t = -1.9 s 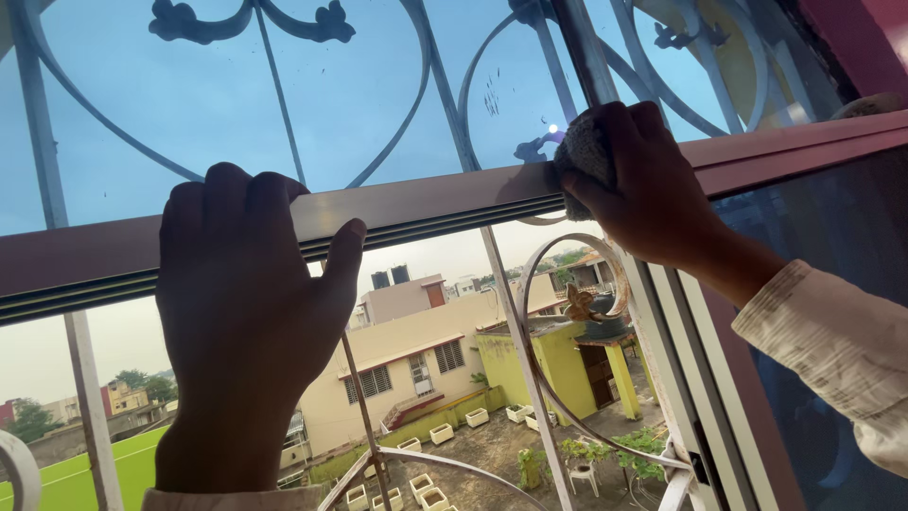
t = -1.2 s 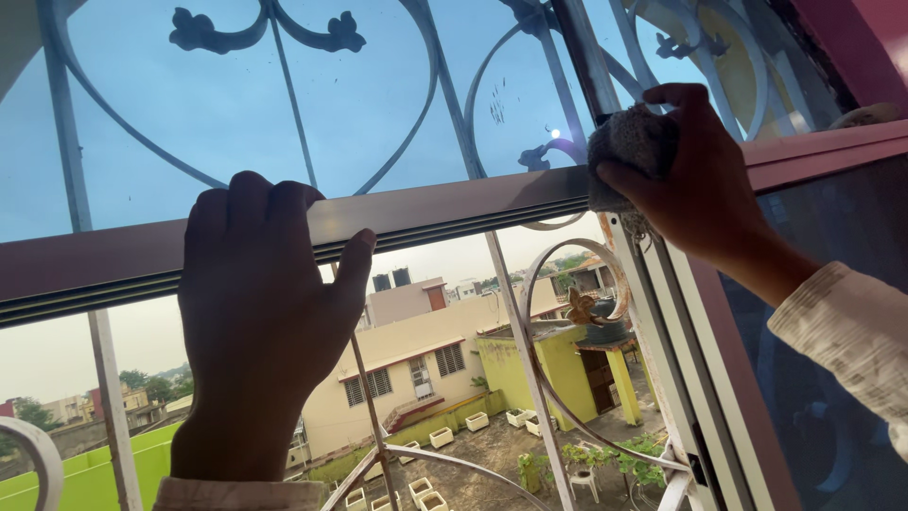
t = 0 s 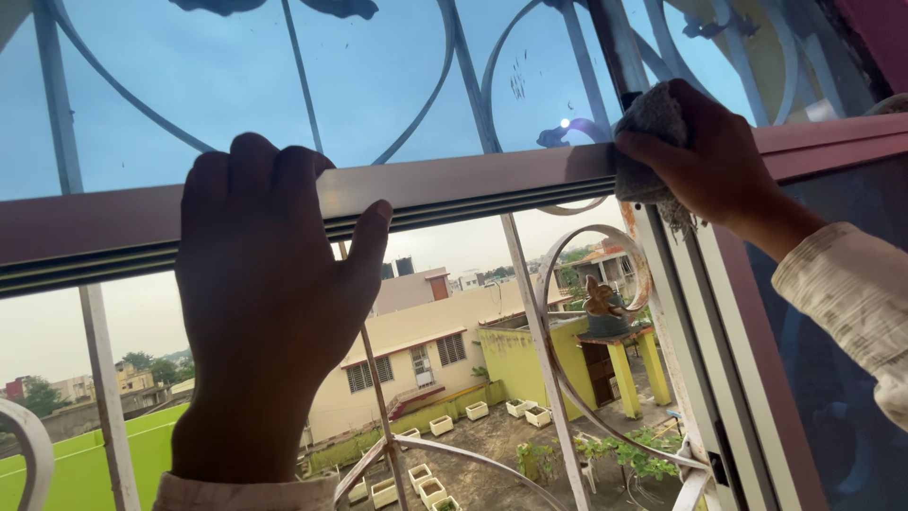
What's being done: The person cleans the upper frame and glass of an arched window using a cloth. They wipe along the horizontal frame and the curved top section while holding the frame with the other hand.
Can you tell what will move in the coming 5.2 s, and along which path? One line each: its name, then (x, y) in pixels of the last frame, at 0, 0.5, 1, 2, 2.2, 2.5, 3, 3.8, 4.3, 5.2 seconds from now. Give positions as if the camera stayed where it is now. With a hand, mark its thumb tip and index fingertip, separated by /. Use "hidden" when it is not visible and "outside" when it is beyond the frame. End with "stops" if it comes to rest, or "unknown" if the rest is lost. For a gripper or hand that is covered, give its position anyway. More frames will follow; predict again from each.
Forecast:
grey cleaning cloth: (650, 139) (650, 136) (651, 137) (649, 139) (650, 139) (650, 136) (633, 144) (611, 154) (633, 135) (599, 146)
right hand: (624, 143)/(641, 128) (627, 135)/(641, 124) (629, 133)/(646, 130) (628, 134)/(644, 126) (628, 137)/(645, 128) (626, 133)/(645, 128) (614, 162)/(645, 127) (589, 169)/(618, 121) (613, 144)/(647, 102) (580, 171)/(610, 108)

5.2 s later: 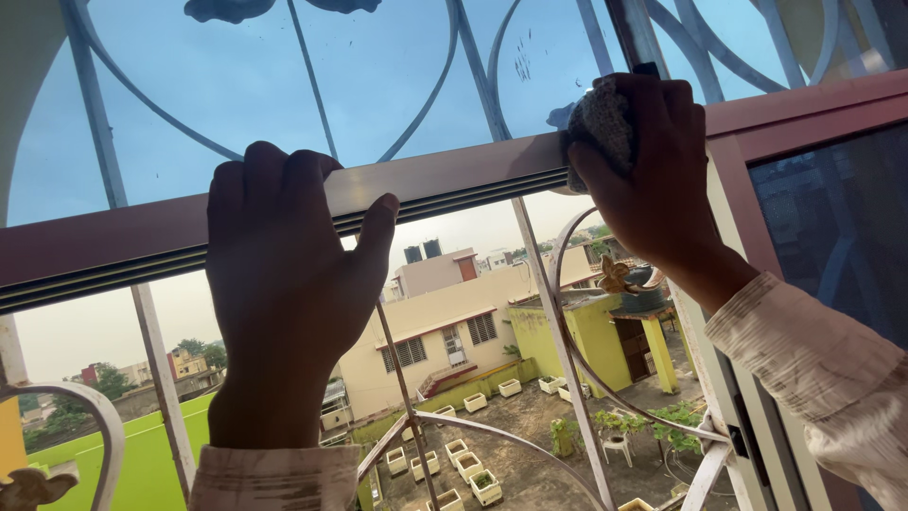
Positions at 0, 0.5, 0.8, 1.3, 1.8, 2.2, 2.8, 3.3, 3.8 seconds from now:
grey cleaning cloth: (600, 131) (594, 128) (622, 117) (623, 120) (596, 127) (594, 125) (621, 119) (598, 122) (569, 136)
right hand: (583, 157)/(610, 92) (575, 150)/(603, 91) (601, 131)/(631, 89) (606, 135)/(638, 95) (579, 141)/(604, 98) (574, 140)/(601, 92) (605, 129)/(635, 98) (582, 134)/(612, 99) (555, 167)/(575, 108)

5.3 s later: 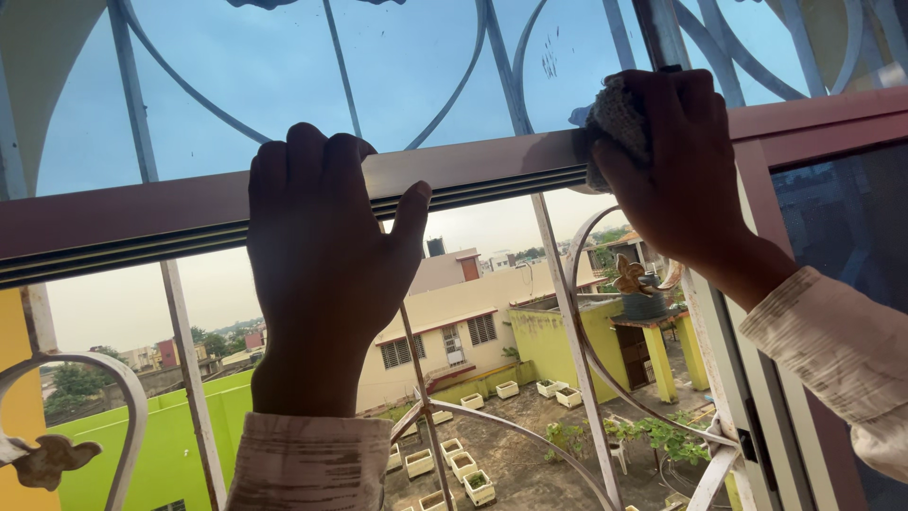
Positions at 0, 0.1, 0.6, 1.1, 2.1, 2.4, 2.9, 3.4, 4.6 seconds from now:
grey cleaning cloth: (617, 126) (612, 125) (603, 136) (672, 101) (636, 125) (620, 128) (611, 127) (686, 113) (612, 134)
right hand: (604, 155)/(622, 94) (600, 157)/(620, 99) (610, 181)/(603, 92) (666, 132)/(701, 70) (624, 160)/(649, 90) (609, 164)/(630, 94) (602, 161)/(617, 91) (675, 138)/(709, 80) (599, 163)/(626, 105)

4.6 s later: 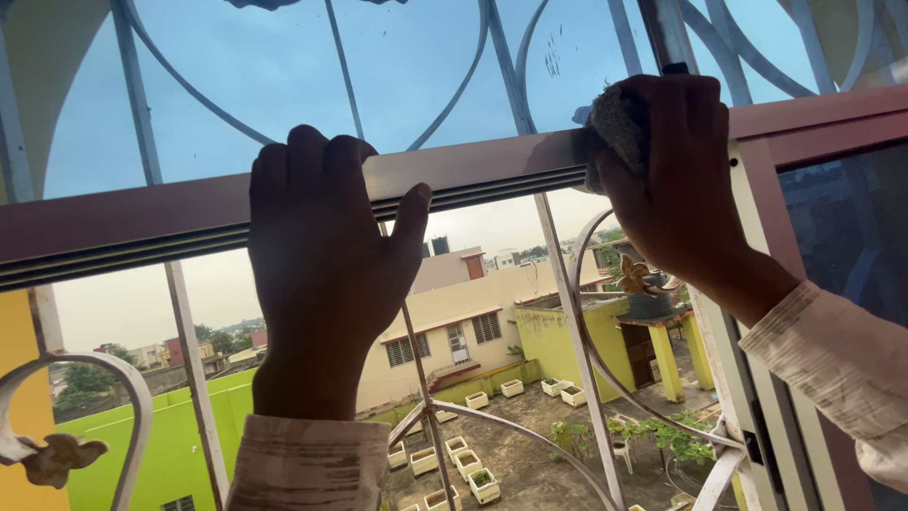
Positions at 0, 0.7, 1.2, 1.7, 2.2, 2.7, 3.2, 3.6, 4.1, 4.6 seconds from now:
grey cleaning cloth: (617, 132) (590, 148) (578, 135) (576, 116) (535, 129) (470, 130) (402, 144) (362, 144) (479, 101) (491, 131)
left hand: (418, 195)/(362, 161) (418, 196)/(364, 154) (365, 226)/(309, 140) (179, 257)/(123, 185) (170, 262)/(100, 183) (192, 263)/(104, 182) (195, 283)/(99, 178) (185, 269)/(94, 177) (182, 263)/(100, 183) (185, 263)/(104, 184)
right hand: (604, 161)/(631, 103) (586, 197)/(605, 99) (569, 185)/(589, 79) (570, 161)/(583, 67) (524, 181)/(539, 86) (468, 193)/(434, 90) (404, 182)/(377, 120) (362, 170)/(342, 140) (466, 169)/(444, 75) (488, 198)/(463, 100)

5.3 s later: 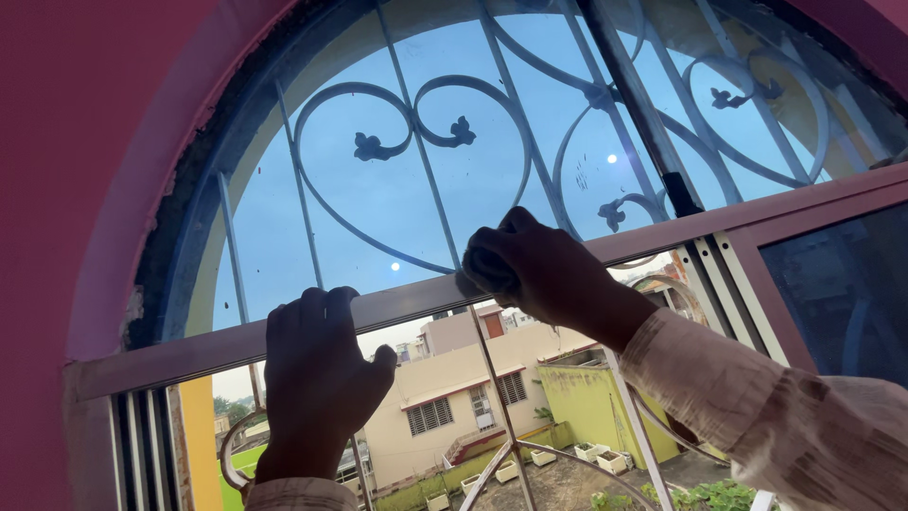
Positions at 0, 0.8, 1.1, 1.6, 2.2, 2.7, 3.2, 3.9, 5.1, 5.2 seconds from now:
grey cleaning cloth: (490, 265) (534, 235) (567, 242) (549, 248) (504, 254) (469, 258) (429, 272) (552, 241) (531, 254) (527, 256)
left hand: (384, 350)/(348, 289) (376, 345)/(351, 293) (375, 344)/(348, 296) (381, 339)/(346, 298) (382, 341)/(347, 293) (383, 343)/(343, 291) (373, 338)/(342, 302) (369, 339)/(340, 306) (376, 331)/(343, 306) (376, 333)/(343, 305)
right hand: (491, 287)/(480, 260) (529, 279)/(510, 224) (557, 272)/(547, 228) (547, 286)/(534, 234) (506, 297)/(488, 245) (473, 295)/(456, 247) (420, 295)/(411, 268) (539, 260)/(535, 230) (542, 286)/(515, 243) (537, 287)/(512, 245)

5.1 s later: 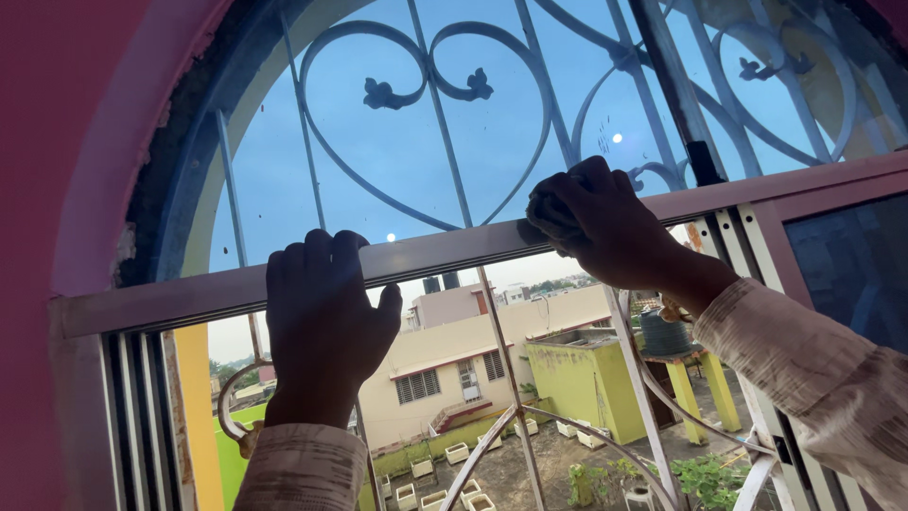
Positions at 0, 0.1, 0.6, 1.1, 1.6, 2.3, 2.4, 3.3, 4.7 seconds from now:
grey cleaning cloth: (555, 213) (550, 215) (519, 223) (545, 198) (583, 206) (561, 215) (556, 216) (522, 224) (560, 220)
left hand: (389, 285)/(356, 255) (389, 286)/(356, 255) (389, 293)/(356, 255) (382, 295)/(351, 257) (368, 296)/(341, 256) (365, 294)/(336, 258) (365, 292)/(333, 258) (340, 312)/(320, 261) (359, 299)/(314, 260)
right hand: (563, 249)/(539, 201) (558, 249)/(536, 203) (525, 249)/(503, 207) (540, 237)/(529, 175) (574, 250)/(562, 196) (561, 251)/(544, 203) (559, 253)/(542, 202) (531, 249)/(510, 209) (566, 243)/(544, 188)

